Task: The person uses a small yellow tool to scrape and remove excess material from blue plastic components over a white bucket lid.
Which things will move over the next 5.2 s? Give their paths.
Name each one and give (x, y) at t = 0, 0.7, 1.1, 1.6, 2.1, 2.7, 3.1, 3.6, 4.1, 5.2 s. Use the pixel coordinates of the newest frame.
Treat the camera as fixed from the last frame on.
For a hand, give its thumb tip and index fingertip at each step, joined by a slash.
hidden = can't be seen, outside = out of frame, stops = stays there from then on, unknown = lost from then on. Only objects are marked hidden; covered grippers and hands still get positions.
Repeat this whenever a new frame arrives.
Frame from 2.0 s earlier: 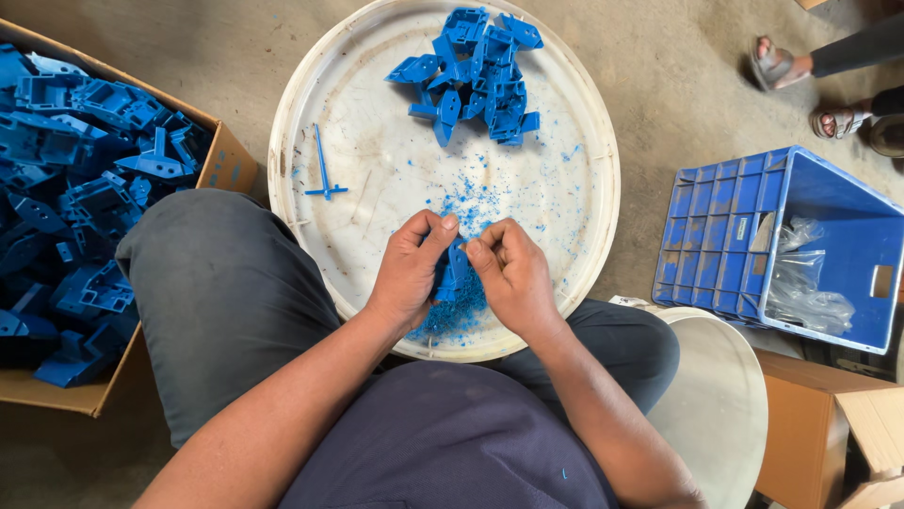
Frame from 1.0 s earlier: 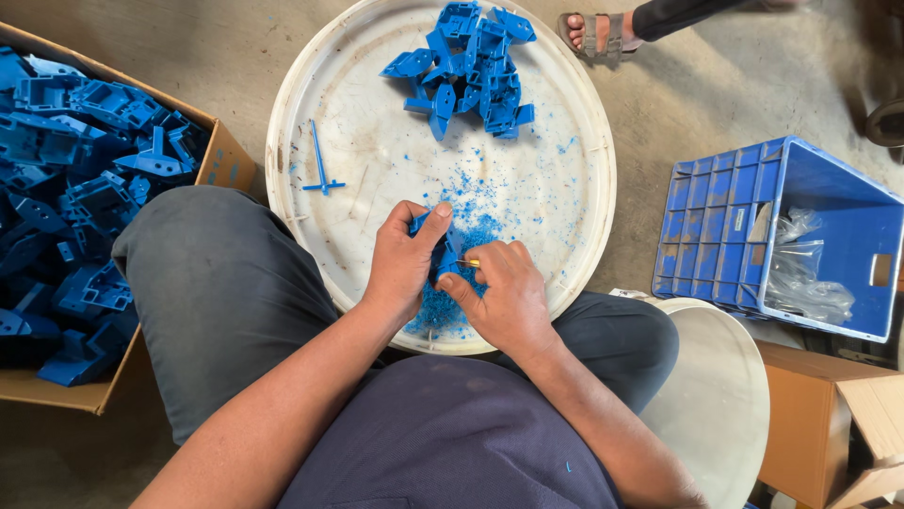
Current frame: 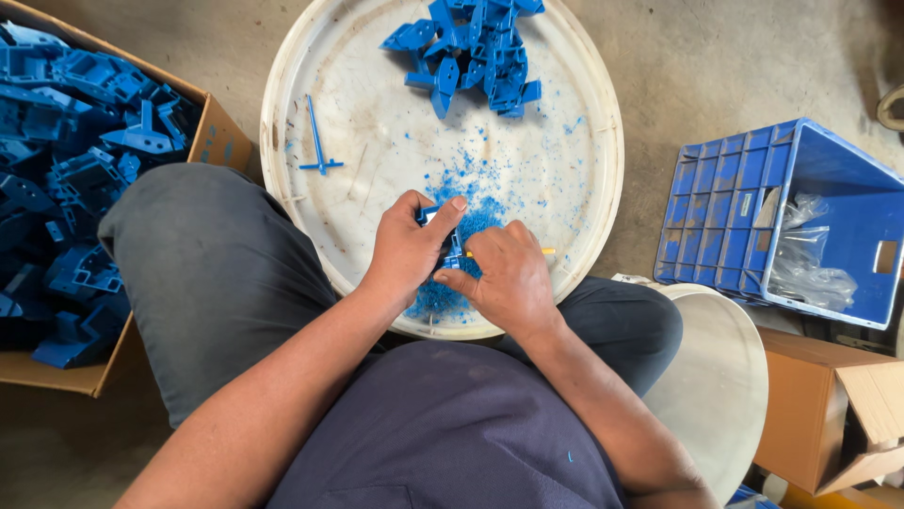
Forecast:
blue plastic component: (448, 246) (450, 249) (446, 246) (457, 228) (481, 210) (477, 203) (477, 197) (474, 194) (472, 188) (467, 186)
yellow utility knife: (487, 253) (482, 260) (484, 265) (483, 246) (494, 268) (473, 242) (486, 233) (492, 229) (493, 233) (489, 239)
left hand: (461, 201)/(444, 219) (459, 202)/(447, 217) (450, 200)/(441, 218) (443, 195)/(453, 215) (481, 174)/(473, 177) (473, 172)/(467, 172) (469, 165)/(466, 168) (463, 161)/(461, 163) (465, 155)/(457, 157) (454, 150)/(447, 152)
right hand: (435, 281)/(474, 258) (435, 285)/(483, 266) (438, 277)/(477, 273) (461, 246)/(464, 262) (490, 275)/(463, 274) (472, 248)/(457, 270) (484, 245)/(483, 244) (491, 242)/(492, 241) (495, 247)/(493, 248) (492, 253)/(491, 251)

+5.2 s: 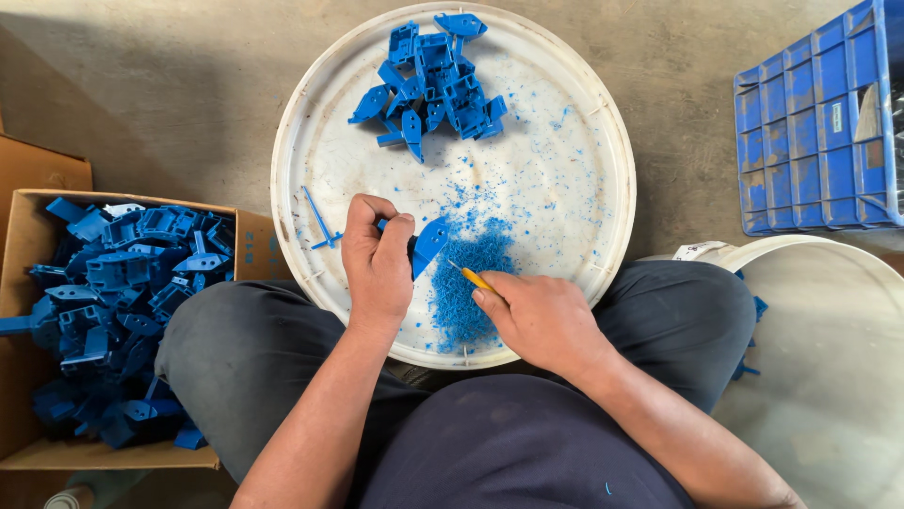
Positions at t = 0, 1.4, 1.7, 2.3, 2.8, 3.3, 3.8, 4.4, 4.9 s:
blue plastic component: (428, 245) (432, 260) (431, 259) (435, 266) (438, 253) (453, 266) (374, 289) (375, 294) (465, 273)
yellow utility knife: (475, 280) (449, 288) (449, 293) (445, 300) (486, 254) (490, 242) (453, 274) (441, 281) (496, 289)
left hand: (404, 218)/(396, 224) (422, 236)/(413, 241) (420, 235)/(409, 242) (424, 240)/(409, 247) (423, 229)/(415, 233) (479, 305)/(450, 239) (461, 268)/(440, 233) (489, 252)/(466, 229) (488, 320)/(488, 265)
right hand: (477, 295)/(484, 288) (454, 299)/(453, 313) (456, 307)/(454, 314) (450, 312)/(462, 324) (475, 278)/(469, 274) (477, 261)/(481, 250) (447, 304)/(444, 293) (472, 311)/(466, 290) (506, 299)/(505, 280)

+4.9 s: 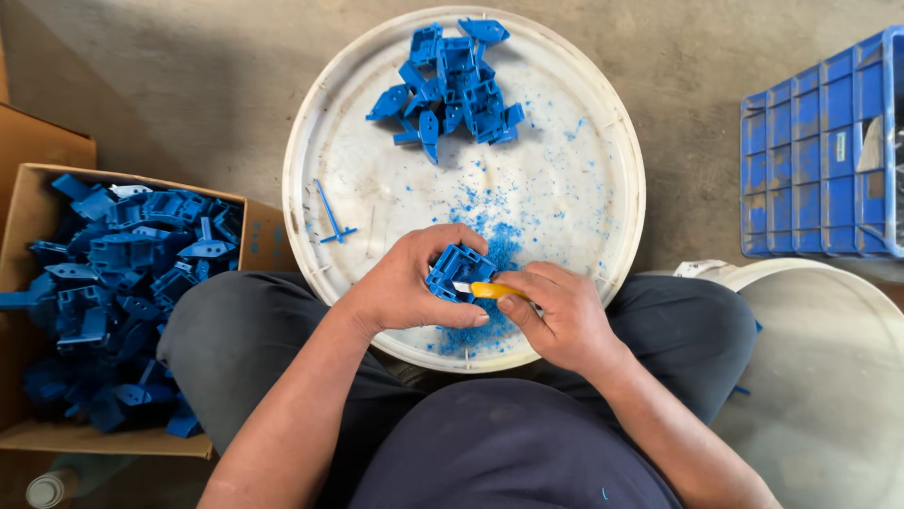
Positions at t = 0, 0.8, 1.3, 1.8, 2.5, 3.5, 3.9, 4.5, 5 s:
yellow utility knife: (490, 290) (475, 289) (474, 288) (480, 274) (491, 282) (484, 276) (488, 270) (487, 277) (483, 276)
left hand: (481, 321)/(482, 265) (484, 312)/(476, 265) (488, 308)/(476, 266) (500, 294)/(475, 250) (491, 307)/(474, 252) (492, 291)/(471, 248) (487, 290)/(470, 243) (477, 290)/(477, 247) (470, 292)/(475, 252)
right hand: (500, 301)/(500, 281) (492, 302)/(490, 274) (488, 302)/(488, 274) (500, 291)/(493, 263) (501, 295)/(498, 274) (496, 287)/(496, 266) (502, 278)/(495, 272) (500, 281)/(498, 277) (494, 282)/(494, 277)

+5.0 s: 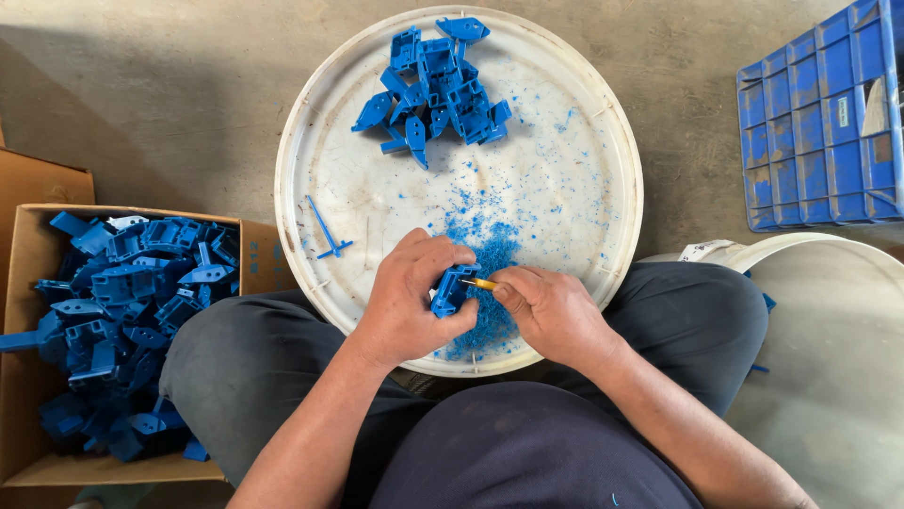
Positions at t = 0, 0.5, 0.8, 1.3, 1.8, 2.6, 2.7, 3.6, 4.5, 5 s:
yellow utility knife: (483, 284) (480, 271) (483, 271) (479, 278) (483, 273) (485, 283) (486, 281) (484, 284) (477, 303) (486, 296)
left hand: (469, 302)/(470, 263) (492, 294)/(464, 256) (493, 291)/(456, 246) (497, 298)/(463, 252) (497, 290)/(463, 248) (492, 301)/(467, 257) (490, 302)/(467, 259) (486, 301)/(466, 261) (471, 316)/(468, 275) (473, 319)/(471, 269)
right hand: (494, 290)/(495, 284) (503, 283)/(486, 249) (502, 279)/(495, 275) (507, 289)/(495, 285) (492, 288)/(489, 300) (504, 294)/(489, 267) (502, 293)/(490, 267) (497, 295)/(490, 268) (486, 311)/(485, 310) (493, 307)/(489, 286)

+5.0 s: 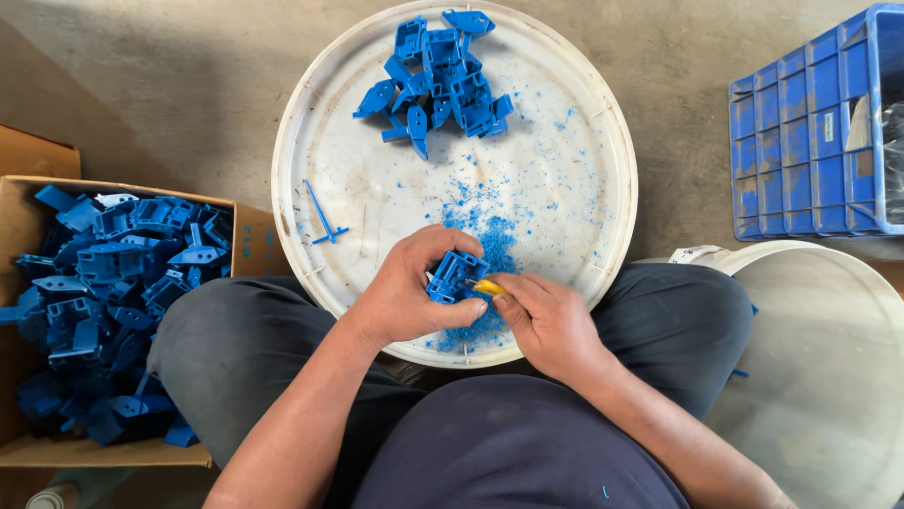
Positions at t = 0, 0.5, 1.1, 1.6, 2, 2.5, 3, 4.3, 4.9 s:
blue plastic component: (456, 276) (454, 277) (450, 267) (453, 268) (437, 250) (442, 257) (458, 266) (427, 250) (422, 262)
yellow utility knife: (489, 287) (479, 292) (488, 286) (497, 283) (504, 267) (515, 266) (503, 250) (493, 260) (478, 261)
left hand: (477, 307)/(476, 259) (474, 311)/(474, 263) (487, 311)/(471, 251) (496, 317)/(462, 243) (482, 281)/(434, 242) (492, 295)/(447, 231) (481, 299)/(452, 236) (436, 245)/(428, 223) (440, 253)/(424, 228)
right hand: (496, 298)/(491, 277) (491, 305)/(484, 281) (497, 301)/(489, 277) (501, 294)/(496, 278) (510, 281)/(503, 267) (510, 280)/(503, 269) (484, 270)/(481, 239) (498, 270)/(486, 247) (484, 264)/(482, 267)

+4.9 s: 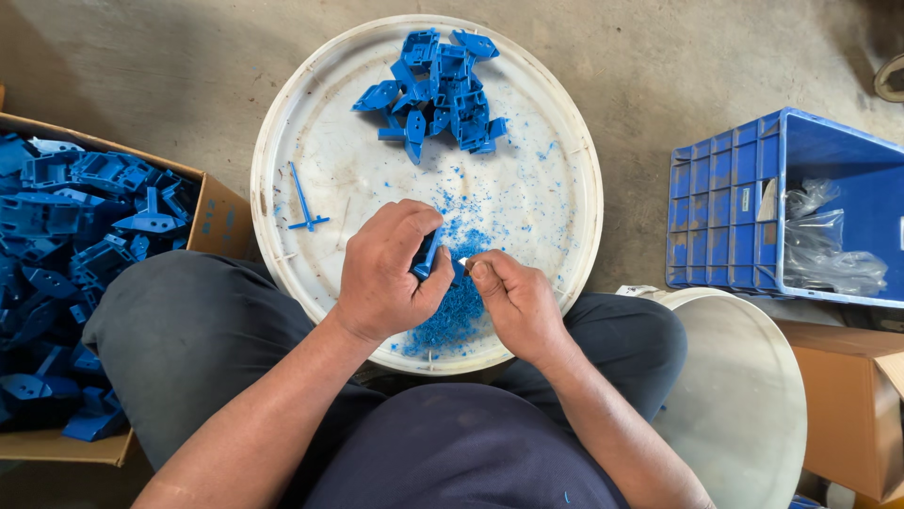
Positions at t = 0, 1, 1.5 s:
blue plastic component: (428, 253) (429, 267) (434, 278)
yellow utility knife: (468, 264) (491, 276) (481, 284)
left hand: (445, 247)/(438, 219) (442, 249)/(442, 233) (445, 258)/(446, 246)
right hand: (476, 267)/(469, 272) (457, 288)/(475, 269) (444, 291)/(477, 285)

